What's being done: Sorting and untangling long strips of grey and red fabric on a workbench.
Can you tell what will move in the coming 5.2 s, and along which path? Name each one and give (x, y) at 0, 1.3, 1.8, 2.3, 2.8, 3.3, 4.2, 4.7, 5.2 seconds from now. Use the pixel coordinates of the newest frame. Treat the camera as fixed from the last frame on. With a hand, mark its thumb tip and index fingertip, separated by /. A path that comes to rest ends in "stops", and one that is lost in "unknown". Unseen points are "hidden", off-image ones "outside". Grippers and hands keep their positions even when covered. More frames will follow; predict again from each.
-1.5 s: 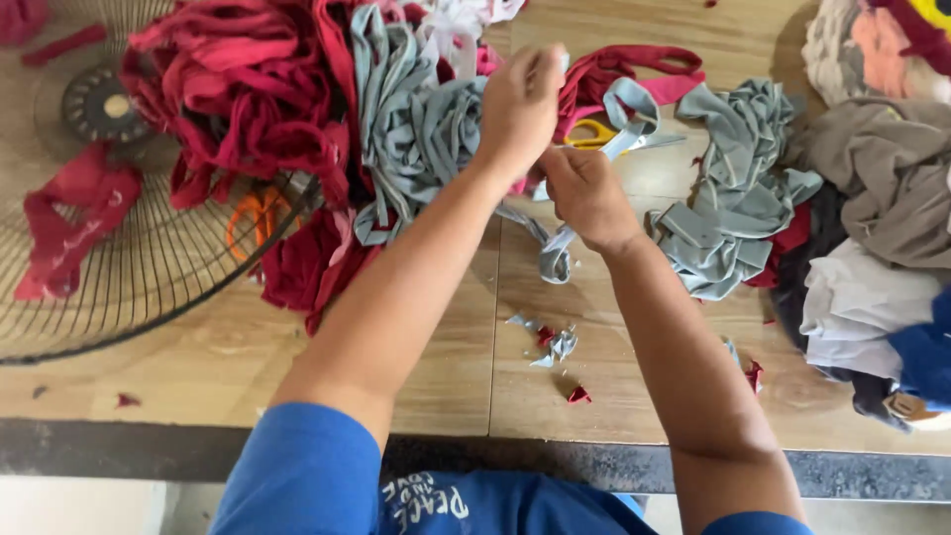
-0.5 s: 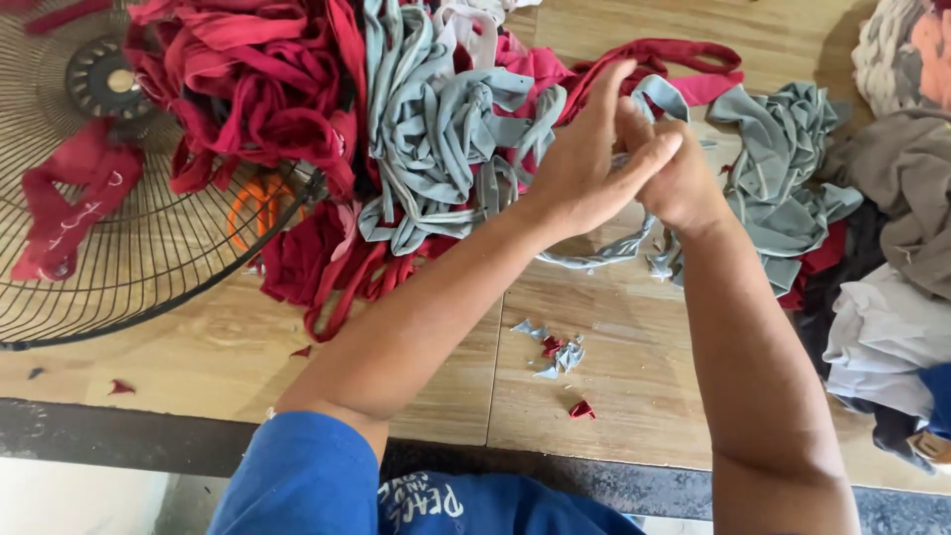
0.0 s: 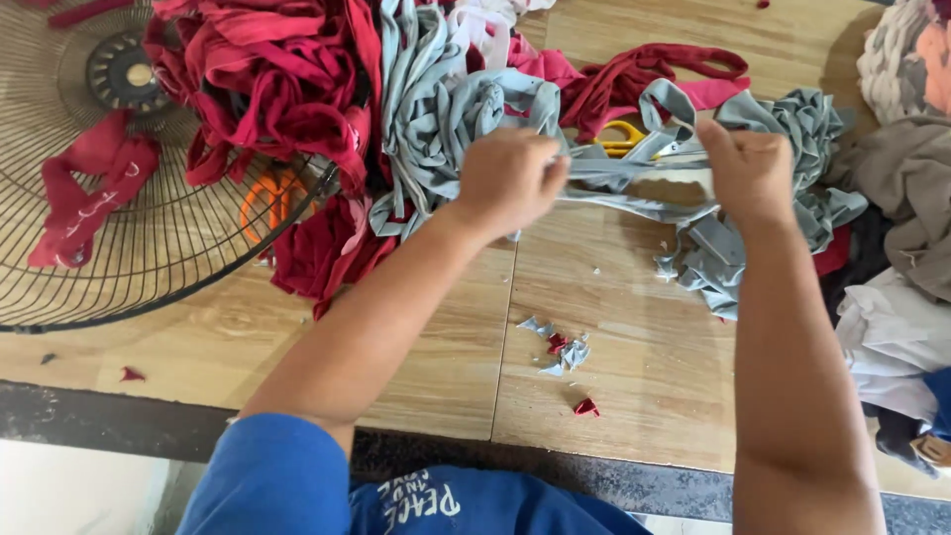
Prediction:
long grey fabric strip: (632, 168) (643, 181) (620, 175) (605, 197) (583, 152) (602, 207) (505, 146) stops
long grey fabric strip: hidden hidden hidden hidden hidden hidden (744, 225) (725, 244) (674, 215)
left hand: (560, 153)/(543, 174) (606, 149)/(638, 71) (609, 199)/(581, 224) (501, 232)/(479, 251) (628, 155)/(590, 209) (573, 242)/(558, 262) (628, 232)/(644, 217) (611, 218)/(620, 196) (646, 225)/(648, 185)
right hand: (705, 126)/(721, 182) (653, 82)/(666, 136) (641, 92)/(658, 148) (747, 94)/(748, 145) (607, 102)/(631, 165) (655, 114)/(667, 153) (742, 200)/(744, 206) (719, 235)/(724, 224) (659, 215)/(667, 185)

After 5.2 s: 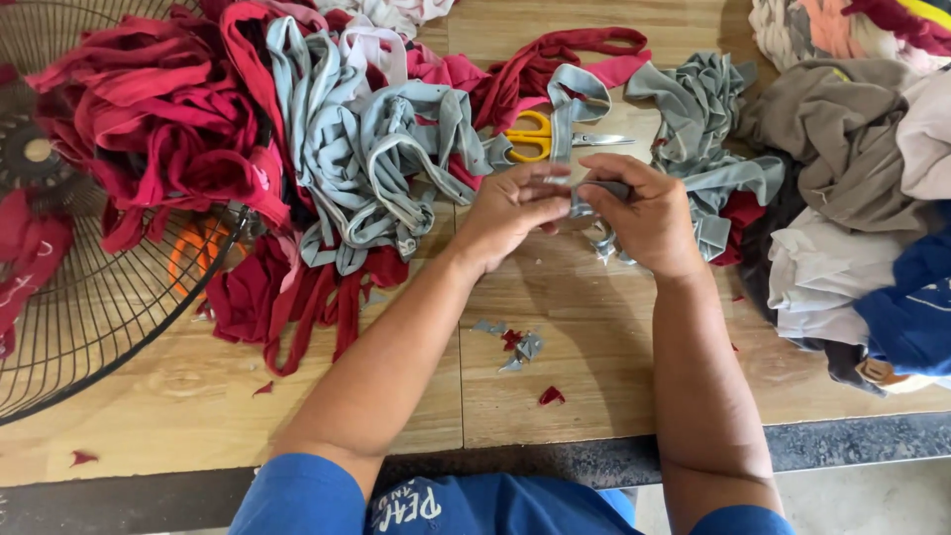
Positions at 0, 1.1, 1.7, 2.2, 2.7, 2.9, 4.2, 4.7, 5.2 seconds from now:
long grey fabric strip: (597, 193) (580, 213) (576, 215) (566, 190) (571, 202) (573, 204) (571, 195) (573, 206) (558, 192)
left hand: (573, 207)/(569, 168) (575, 209)/(567, 167) (564, 193)/(564, 184) (555, 178)/(561, 173) (557, 180)/(561, 177) (565, 188)/(564, 177) (552, 174)/(558, 168) (576, 192)/(571, 178) (548, 171)/(554, 168)
right hand: (583, 195)/(583, 166) (588, 208)/(603, 138) (581, 201)/(607, 129) (573, 191)/(574, 166) (589, 185)/(596, 162) (591, 187)/(595, 160) (587, 186)/(591, 159) (594, 181)/(593, 150) (570, 177)/(573, 155)

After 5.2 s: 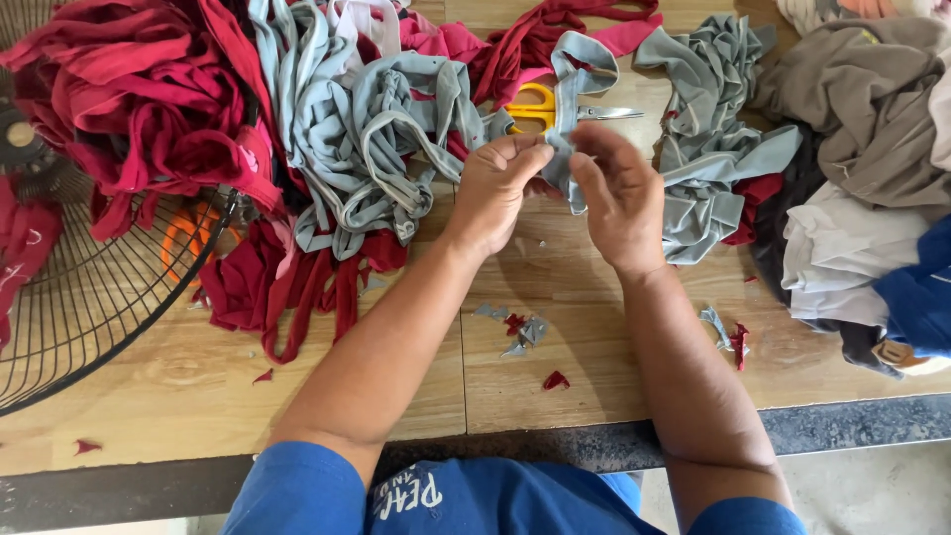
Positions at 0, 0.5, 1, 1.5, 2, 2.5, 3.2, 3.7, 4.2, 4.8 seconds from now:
long grey fabric strip: (563, 171) (566, 174) (539, 148) (493, 254) (501, 259) (493, 259) (491, 258) (508, 257) stops
wide grey fabric strip: hidden hidden hidden hidden (673, 75) (514, 109) (570, 129) (563, 188) (545, 176) (554, 178)
left hand: (552, 149)/(558, 146) (571, 163)/(572, 166) (359, 59)/(374, 82) (440, 75)/(440, 71) (512, 129)/(511, 114) (471, 112)/(456, 91) (481, 138)/(478, 125) (570, 184)/(566, 166) (538, 141)/(517, 152) (552, 150)/(533, 172)
right hand: (576, 155)/(578, 132) (579, 160)/(573, 165) (632, 141)/(633, 179) (522, 133)/(515, 116) (687, 15)/(684, 8) (546, 107)/(523, 82) (645, 115)/(657, 67) (607, 171)/(576, 134) (577, 164)/(571, 108) (586, 145)/(581, 144)

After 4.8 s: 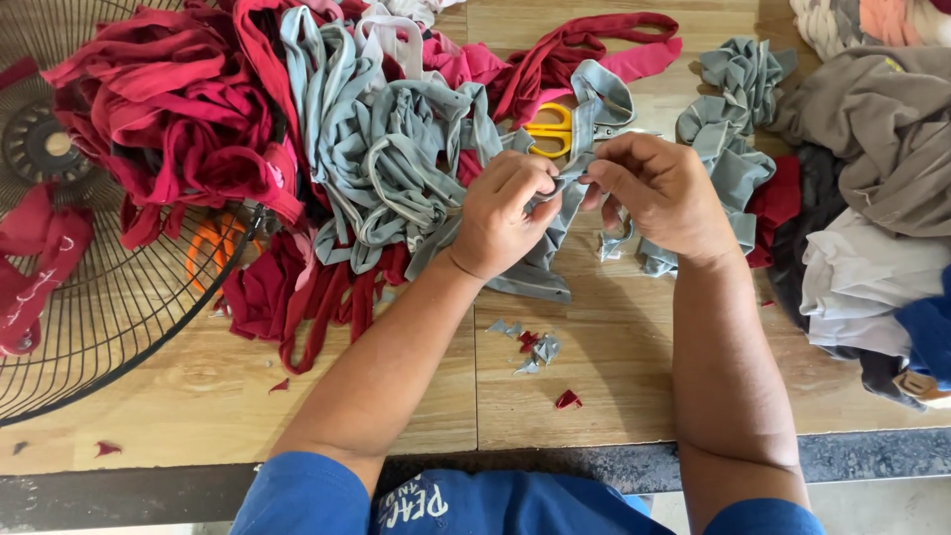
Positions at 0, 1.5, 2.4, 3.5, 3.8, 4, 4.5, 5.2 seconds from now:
long grey fabric strip: (520, 281) (513, 278) (510, 277) (503, 277) (503, 275) (511, 280) (506, 278) (497, 273)
wide grey fabric strip: (565, 201) (552, 210) (545, 214) (544, 240) (550, 241) (550, 239) (544, 241) (545, 219)
left hand: (564, 174)/(544, 195) (566, 178)/(534, 186) (551, 171)/(523, 189) (550, 169)/(558, 156) (553, 181)/(565, 171) (557, 169)/(563, 164) (554, 168)/(560, 148) (517, 142)/(525, 144)
right hand: (597, 168)/(592, 167) (586, 180)/(585, 160) (571, 159)/(558, 156) (568, 182)/(575, 134) (567, 192)/(568, 177) (573, 171)/(576, 166) (570, 170)/(572, 165) (557, 211)/(542, 194)

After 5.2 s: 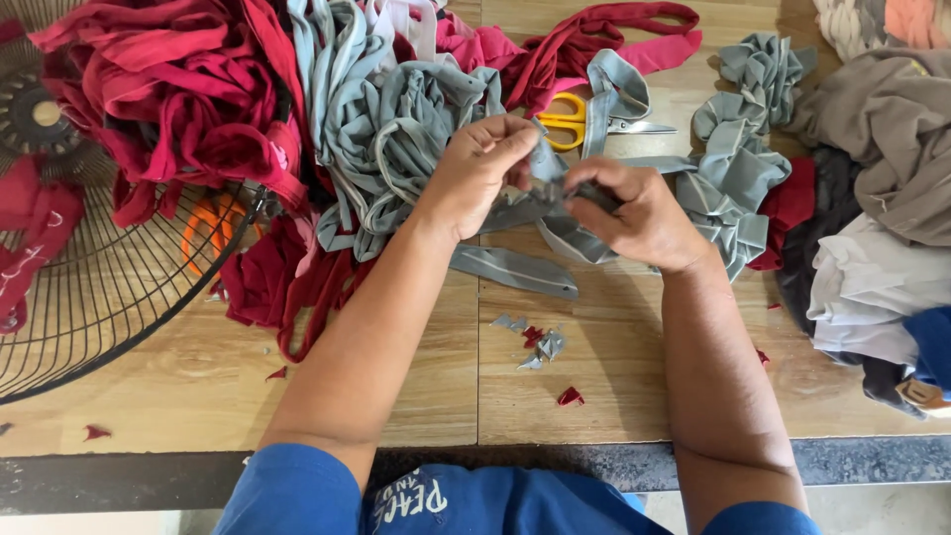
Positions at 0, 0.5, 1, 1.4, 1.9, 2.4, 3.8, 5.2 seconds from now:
wide grey fabric strip: (562, 215) (573, 220) (569, 221) (563, 186) (566, 176) (529, 196) (576, 200) (582, 210)
left hand: (537, 134)/(545, 136) (566, 156)/(573, 147) (564, 161)/(573, 162) (532, 108)/(535, 126) (466, 87)/(472, 89) (506, 119)/(513, 149) (565, 185)/(568, 172) (575, 168)/(583, 144)
right hand: (575, 208)/(560, 189) (578, 171)/(582, 160) (578, 166)/(587, 165) (581, 182)/(586, 209) (618, 191)/(614, 167) (541, 220)/(539, 169) (599, 156)/(593, 158) (583, 164)/(603, 164)

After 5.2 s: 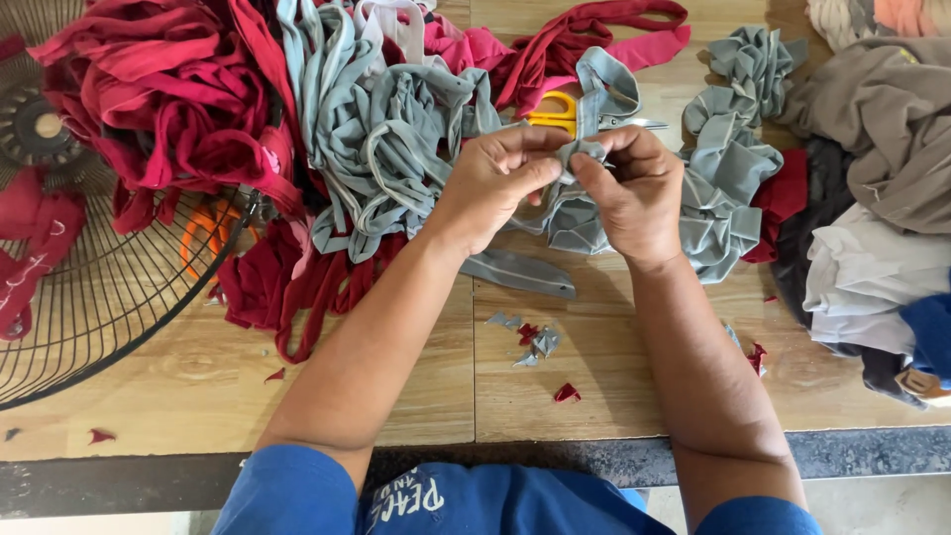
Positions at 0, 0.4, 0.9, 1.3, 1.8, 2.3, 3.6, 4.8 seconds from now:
wide grey fabric strip: (574, 208) (572, 209) (573, 213) (570, 209) (575, 211) (561, 212) (520, 208) (526, 152)
left hand: (565, 167)/(573, 143) (557, 177)/(568, 168) (548, 170)/(556, 161) (550, 175)/(554, 170) (568, 168)/(568, 175) (553, 144)/(557, 152) (522, 126)/(530, 128) (353, 53)/(385, 43)
right hand: (574, 163)/(594, 162) (579, 154)/(596, 165) (562, 184)/(586, 176) (566, 168)/(591, 167) (570, 164)/(585, 160) (559, 153)/(561, 151) (544, 183)/(528, 175) (620, 212)/(601, 140)

